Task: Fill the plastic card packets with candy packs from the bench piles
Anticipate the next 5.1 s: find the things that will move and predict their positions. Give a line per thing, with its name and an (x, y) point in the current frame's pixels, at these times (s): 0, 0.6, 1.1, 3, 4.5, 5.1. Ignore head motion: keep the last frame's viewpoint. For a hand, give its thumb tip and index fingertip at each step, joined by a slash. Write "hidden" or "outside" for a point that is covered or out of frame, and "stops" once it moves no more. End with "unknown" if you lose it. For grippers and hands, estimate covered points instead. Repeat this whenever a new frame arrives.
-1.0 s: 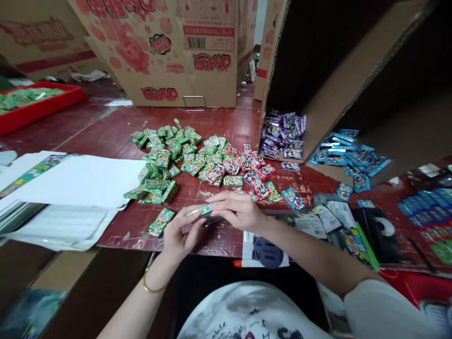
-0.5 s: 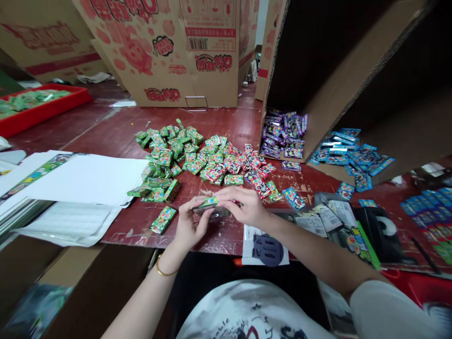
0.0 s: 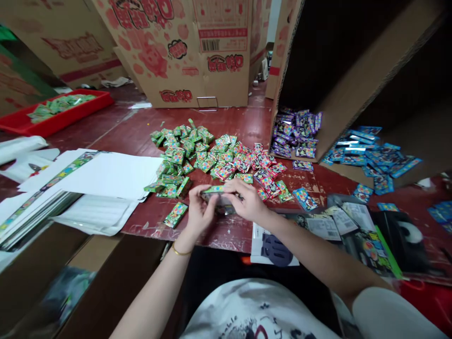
black and green plastic card packet: (217, 198) (222, 262) (227, 266) hidden (200, 238) (202, 230)
left hand: (216, 198)/(208, 188) (249, 234)/(252, 230) (251, 238)/(254, 231) unknown
right hand: (227, 195)/(223, 195) (264, 222)/(266, 223) (258, 221)/(255, 208) unknown

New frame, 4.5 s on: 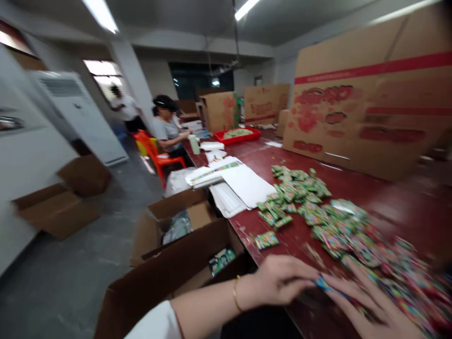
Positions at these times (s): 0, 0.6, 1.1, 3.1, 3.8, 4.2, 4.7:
black and green plastic card packet: (323, 287) (326, 281) (318, 272) outside hidden hidden hidden
left hand: (315, 290)/(324, 282) (313, 271)/(322, 272) (313, 279)/(317, 263) unknown

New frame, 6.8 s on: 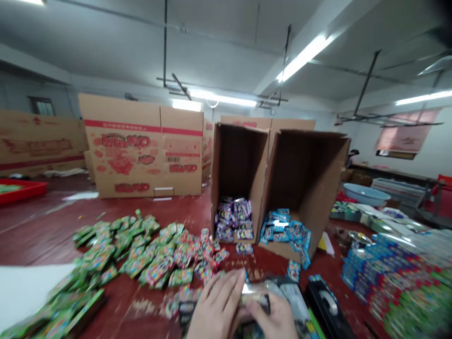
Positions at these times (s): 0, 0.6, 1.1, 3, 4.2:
black and green plastic card packet: (244, 299) (239, 319) (224, 317) (175, 335) outside
blue candy pack: (293, 270) (293, 270) (293, 270) (254, 264) (219, 283)
left hand: (241, 304)/(247, 278) (216, 322)/(209, 328) (220, 299)/(218, 311) (183, 300)/(191, 299) (185, 327)/(194, 332)
right hand: (245, 299)/(245, 301) (275, 297)/(266, 299) (245, 293)/(246, 300) (246, 268)/(247, 266) (220, 286)/(229, 265)

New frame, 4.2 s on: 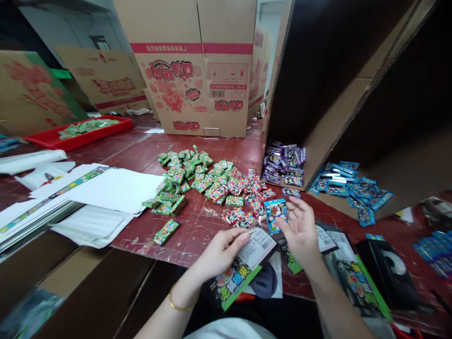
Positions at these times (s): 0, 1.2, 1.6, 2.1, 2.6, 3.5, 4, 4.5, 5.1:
black and green plastic card packet: (242, 265) (240, 256) (212, 244) (182, 243) (208, 242) (195, 247) (219, 230) (214, 262) (220, 252)
blue candy pack: (276, 215) hidden hidden (188, 217) hidden hidden hidden hidden hidden
left hand: (249, 237)/(255, 240) (251, 232)/(254, 239) (215, 215)/(217, 218) (205, 220)/(199, 225) (208, 214)/(209, 213) (202, 218)/(203, 218) (219, 242)/(227, 227) (224, 234)/(230, 232) (231, 224)/(237, 223)
right hand: (281, 218)/(289, 203) (263, 240)/(264, 241) (275, 214)/(274, 214) (260, 217)/(263, 212) (252, 213)/(257, 203) (246, 206)/(250, 194) unknown

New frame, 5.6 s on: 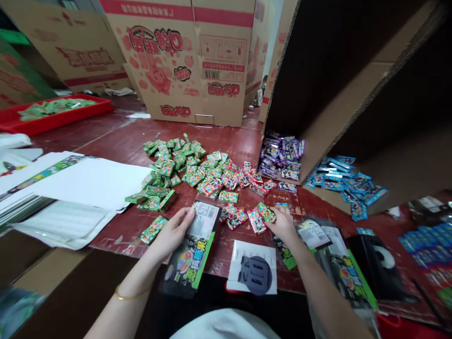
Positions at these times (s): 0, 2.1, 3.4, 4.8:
black and green plastic card packet: (192, 248) (182, 245) (223, 258) (218, 252)
green candy pack: (266, 213) (256, 206) stops
red candy pack: (256, 220) (231, 210) (247, 233) hidden
left hand: (197, 213)/(200, 214) (185, 207)/(194, 216) (235, 231)/(228, 240) (230, 224)/(228, 232)
right hand: (267, 217)/(270, 209) (235, 219)/(236, 214) (259, 218)/(256, 225) (253, 233)/(247, 237)

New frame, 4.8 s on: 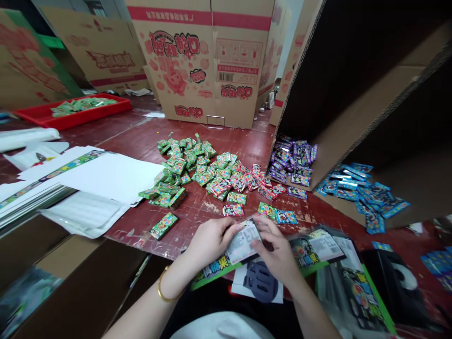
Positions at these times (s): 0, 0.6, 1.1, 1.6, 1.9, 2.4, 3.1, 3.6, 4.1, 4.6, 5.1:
black and green plastic card packet: (226, 253) (209, 241) (230, 252) (222, 248) (231, 248) (232, 224) (217, 233) (217, 236) (223, 237) (226, 230) (197, 229)
green candy pack: (268, 211) (270, 204) (284, 197) (266, 218) (267, 220) hidden hidden hidden hidden hidden hidden
left hand: (239, 226)/(236, 234) (207, 204)/(214, 208) (232, 217)/(235, 221) (233, 226)/(236, 223) (242, 229)/(246, 222) (228, 226)/(225, 211) (201, 236)/(203, 231) (206, 249)/(210, 235) (206, 242)/(212, 237) (215, 216)/(213, 208) (228, 228)/(228, 216)
right hand: (262, 237)/(256, 240) (266, 209)/(271, 204) (285, 208)/(281, 195) (273, 206)/(267, 200) (267, 203)/(265, 205) (249, 221)/(241, 213) (234, 232)/(238, 218) (232, 242)/(224, 236) (230, 230)/(229, 230) (243, 221)/(238, 215) (260, 292)/(256, 272)

